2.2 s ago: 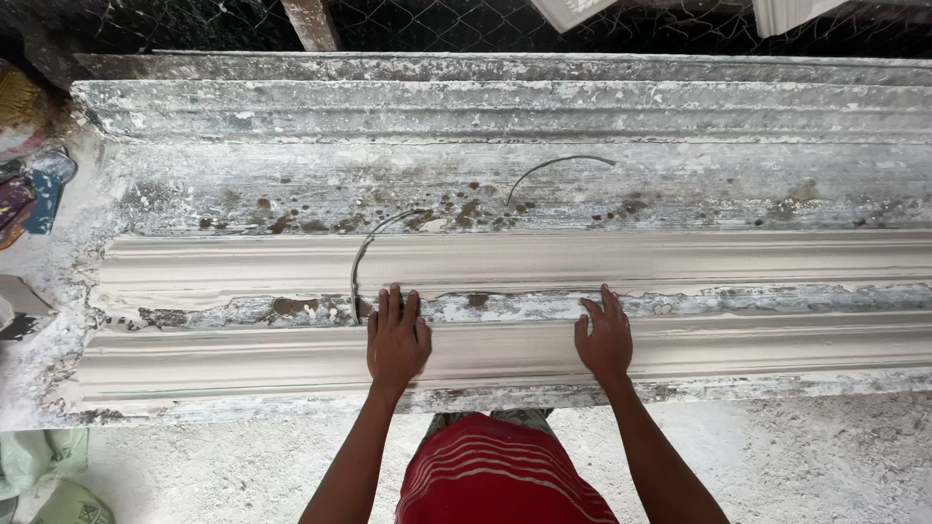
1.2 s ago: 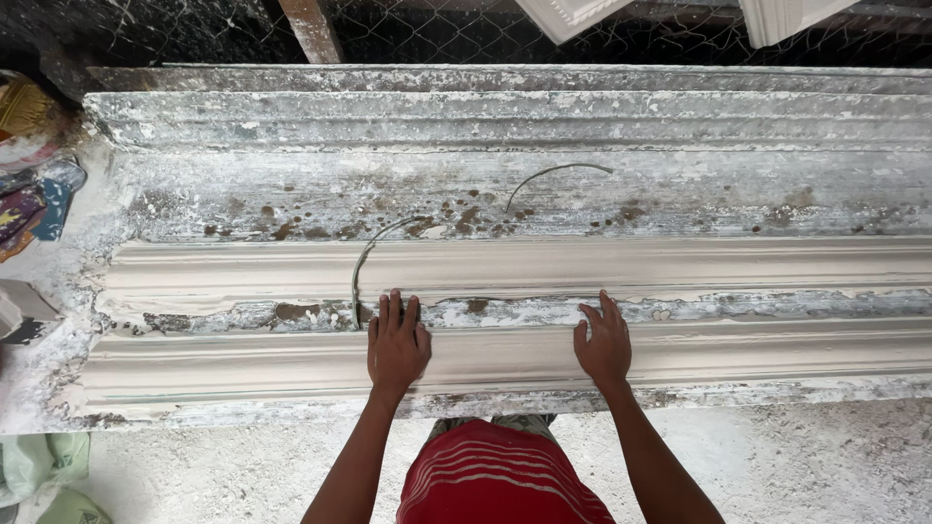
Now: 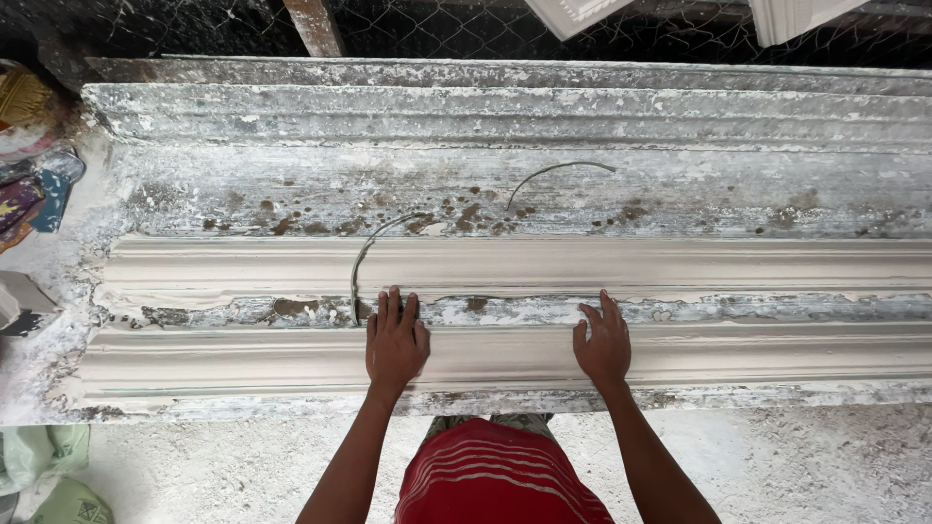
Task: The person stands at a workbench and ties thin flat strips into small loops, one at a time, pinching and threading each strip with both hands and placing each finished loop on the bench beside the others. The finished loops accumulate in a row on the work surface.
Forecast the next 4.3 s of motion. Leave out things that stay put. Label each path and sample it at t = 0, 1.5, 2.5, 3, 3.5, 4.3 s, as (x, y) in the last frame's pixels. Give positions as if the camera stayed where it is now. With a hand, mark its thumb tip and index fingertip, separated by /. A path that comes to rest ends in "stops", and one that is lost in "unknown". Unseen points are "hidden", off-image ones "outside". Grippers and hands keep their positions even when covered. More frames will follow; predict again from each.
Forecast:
thin green strip: (366, 245) (486, 308) (580, 336) (589, 324) (587, 325) (590, 315)
left hand: (421, 315)/(416, 283) (488, 307)/(488, 307) (583, 312)/(576, 312) (582, 303)/(587, 297) (595, 308)/(593, 294) (596, 316)/(596, 313)
right hand: (577, 307)/(578, 290) (560, 320)/(554, 306) (581, 311)/(575, 315) (584, 307)/(581, 316) (579, 312)/(564, 308) (583, 320)/(571, 319)

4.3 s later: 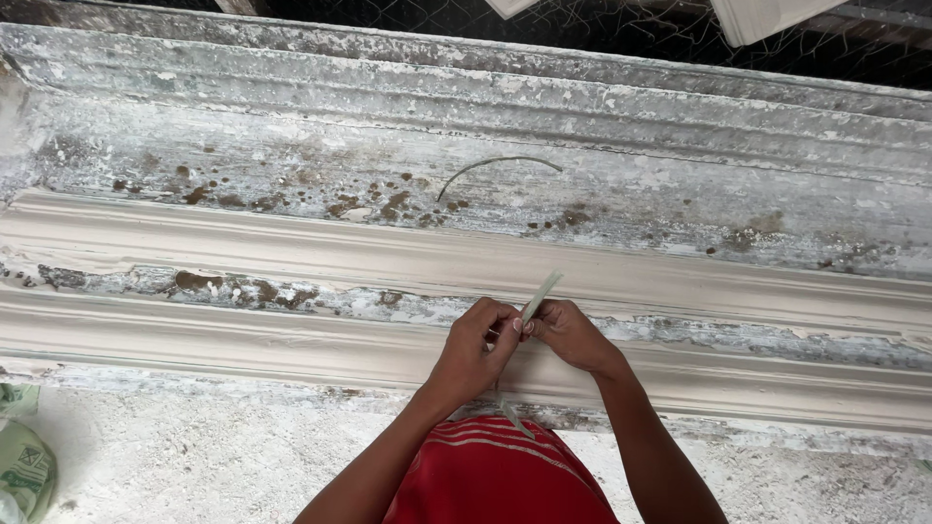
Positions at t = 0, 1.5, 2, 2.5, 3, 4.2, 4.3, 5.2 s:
thin green strip: (521, 323) (511, 325) (515, 330) (512, 323) (512, 326) (563, 322) (632, 344) (437, 308)
thin green strip: hidden hidden hidden hidden hidden (326, 266) (305, 264) (224, 232)
left hand: (518, 326)/(521, 323) (503, 312)/(508, 310) (511, 330)/(505, 317) (504, 314)/(505, 311) (501, 315)/(503, 316) (370, 258)/(369, 267) (340, 241)/(342, 253) (421, 316)/(427, 302)
right hand: (519, 326)/(510, 324) (515, 320)/(515, 323) (511, 323)/(510, 322) (509, 323)/(507, 321) (511, 322)/(514, 325) (594, 317)/(573, 328) (692, 336)/(677, 348) (447, 308)/(447, 306)

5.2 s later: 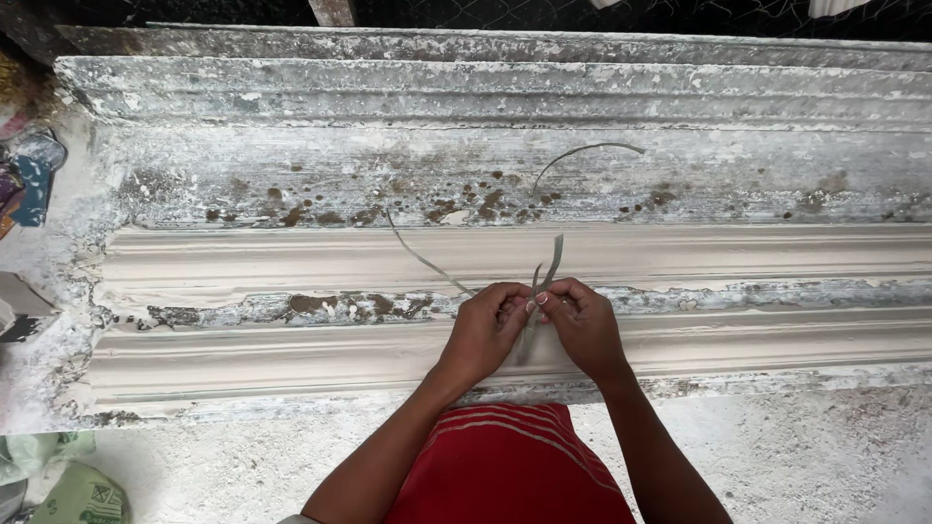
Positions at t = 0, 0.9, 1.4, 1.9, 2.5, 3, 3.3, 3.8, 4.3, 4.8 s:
thin green strip: (536, 298) (536, 298) (533, 305) (535, 302) (528, 294) (526, 294) (523, 296) (720, 298) (548, 304) (552, 297)
left hand: (530, 308)/(530, 294) (522, 306)/(522, 295) (524, 305)/(519, 294) (525, 308)/(515, 291) (522, 307)/(519, 294) (522, 307)/(515, 295) (520, 304)/(515, 299) (413, 247)/(412, 251) (541, 310)/(539, 285) (544, 308)/(544, 297)
right hand: (542, 297)/(538, 295) (535, 308)/(533, 294) (544, 298)/(546, 278) (538, 302)/(537, 286) (528, 305)/(529, 299) (526, 304)/(530, 301) (527, 312)/(526, 310) (727, 291)/(715, 302) (553, 309)/(553, 308) (548, 309)/(550, 306)

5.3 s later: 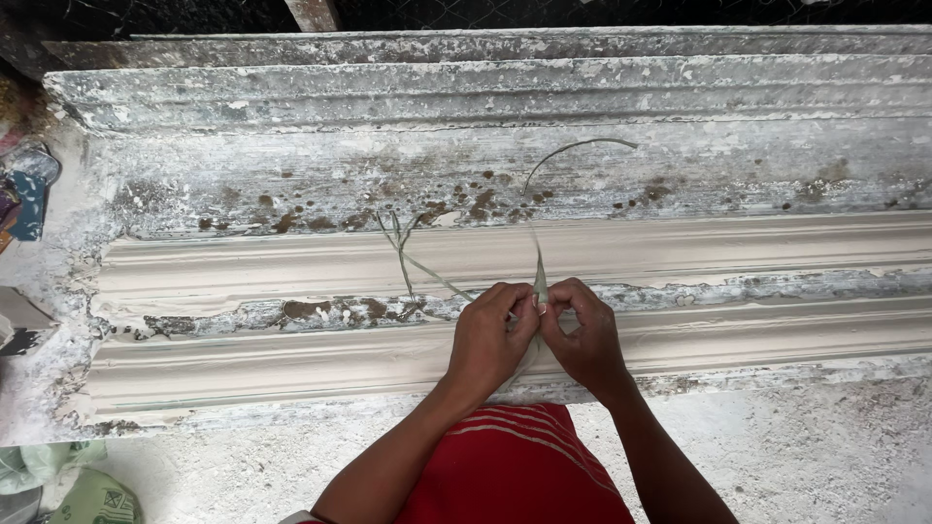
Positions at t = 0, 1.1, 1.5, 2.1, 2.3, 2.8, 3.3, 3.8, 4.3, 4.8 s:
thin green strip: (540, 295) (534, 316) (504, 303) (532, 286) (531, 288) (524, 307) (556, 337) (537, 307) (519, 304) (480, 341)
left hand: (537, 307)/(533, 293) (532, 345)/(535, 322) (504, 327)/(520, 328) (521, 306)/(533, 314) (518, 306)/(528, 319) (518, 316)/(520, 284) (519, 342)/(520, 334) (522, 346)/(517, 347) (527, 365)/(522, 352) (519, 394)/(512, 395)
right hand: (540, 309)/(545, 307) (546, 278)/(541, 288) (541, 298)/(531, 292) (548, 283)/(521, 286) (546, 283)/(519, 276) (531, 307)/(518, 303) (570, 310)/(547, 308) (520, 337)/(498, 339) (515, 325)/(498, 323) (516, 370)/(511, 377)

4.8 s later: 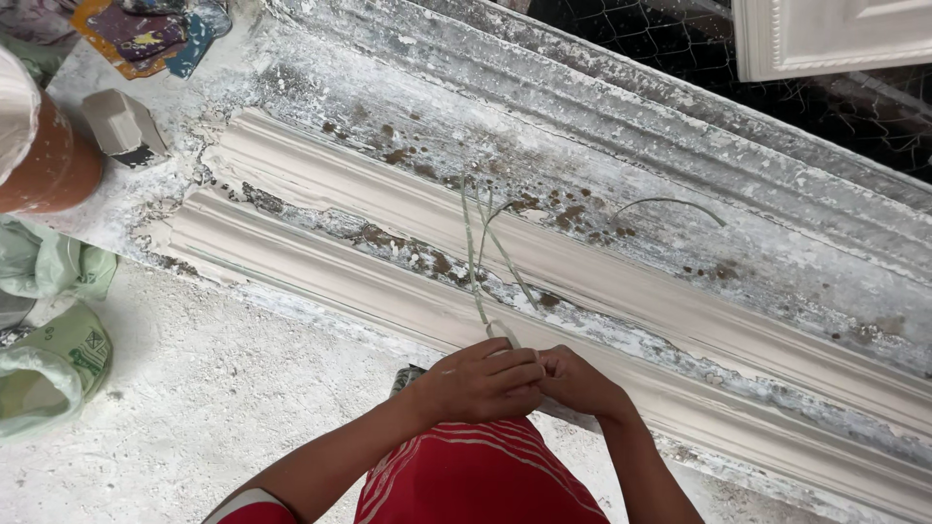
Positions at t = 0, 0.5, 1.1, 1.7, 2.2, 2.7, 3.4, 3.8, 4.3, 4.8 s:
thin green strip: (505, 336) (505, 341) (501, 317) (497, 317) (490, 335) (489, 317) (495, 341) (506, 339) (511, 364) (489, 332)
left hand: (529, 394)/(522, 392) (498, 340)/(512, 333) (496, 302)/(501, 310) (487, 322)/(493, 314) (479, 339)/(491, 337) (483, 319)/(486, 324) (495, 343)/(501, 329) (488, 344)/(500, 337) (494, 352)/(477, 380) (474, 319)/(490, 323)
right hand: (521, 379)/(512, 384) (512, 336)/(506, 345) (511, 315)/(523, 303) (501, 326)/(502, 322) (490, 338)/(494, 328) (491, 329)/(494, 322) (508, 341)/(507, 336) (507, 351)/(513, 329) (537, 363)/(535, 384) (531, 350)/(520, 345)

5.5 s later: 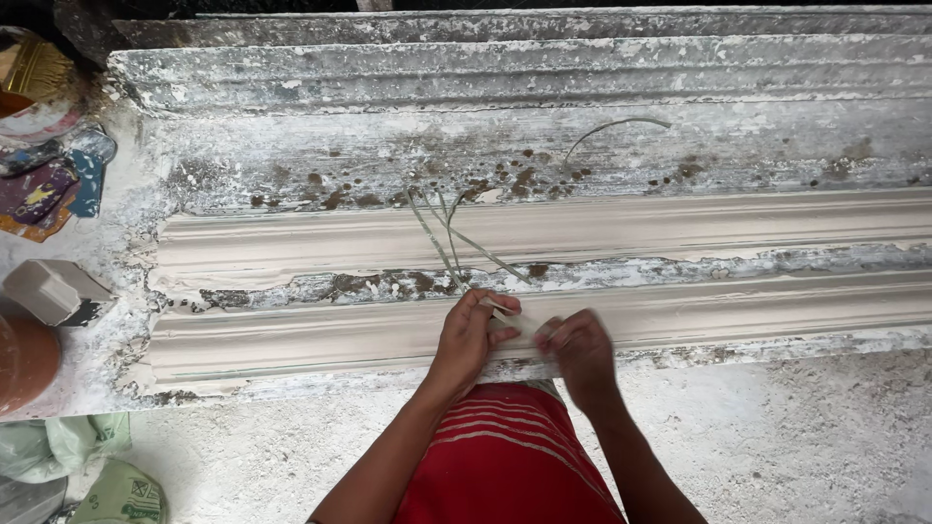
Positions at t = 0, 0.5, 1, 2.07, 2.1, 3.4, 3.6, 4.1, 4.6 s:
thin green strip: (520, 325) (545, 338) (534, 329) (618, 307) (616, 307) (564, 288) (593, 290) (518, 231) (520, 228)
left hand: (490, 302)/(511, 300) (543, 358)/(540, 361) (512, 325)/(525, 327) (614, 331)/(618, 331) (612, 329)/(616, 328) (553, 262)/(539, 257) (577, 296)/(578, 305) (517, 243)/(518, 236) (488, 276)/(498, 261)
right hand: (558, 324)/(562, 333) (580, 322)/(574, 323) (565, 324)/(574, 321) (618, 265)/(618, 266) (619, 263)/(618, 266) (579, 291)/(582, 292) (611, 270)/(611, 270) (613, 266)/(601, 257) (585, 280)/(572, 274)

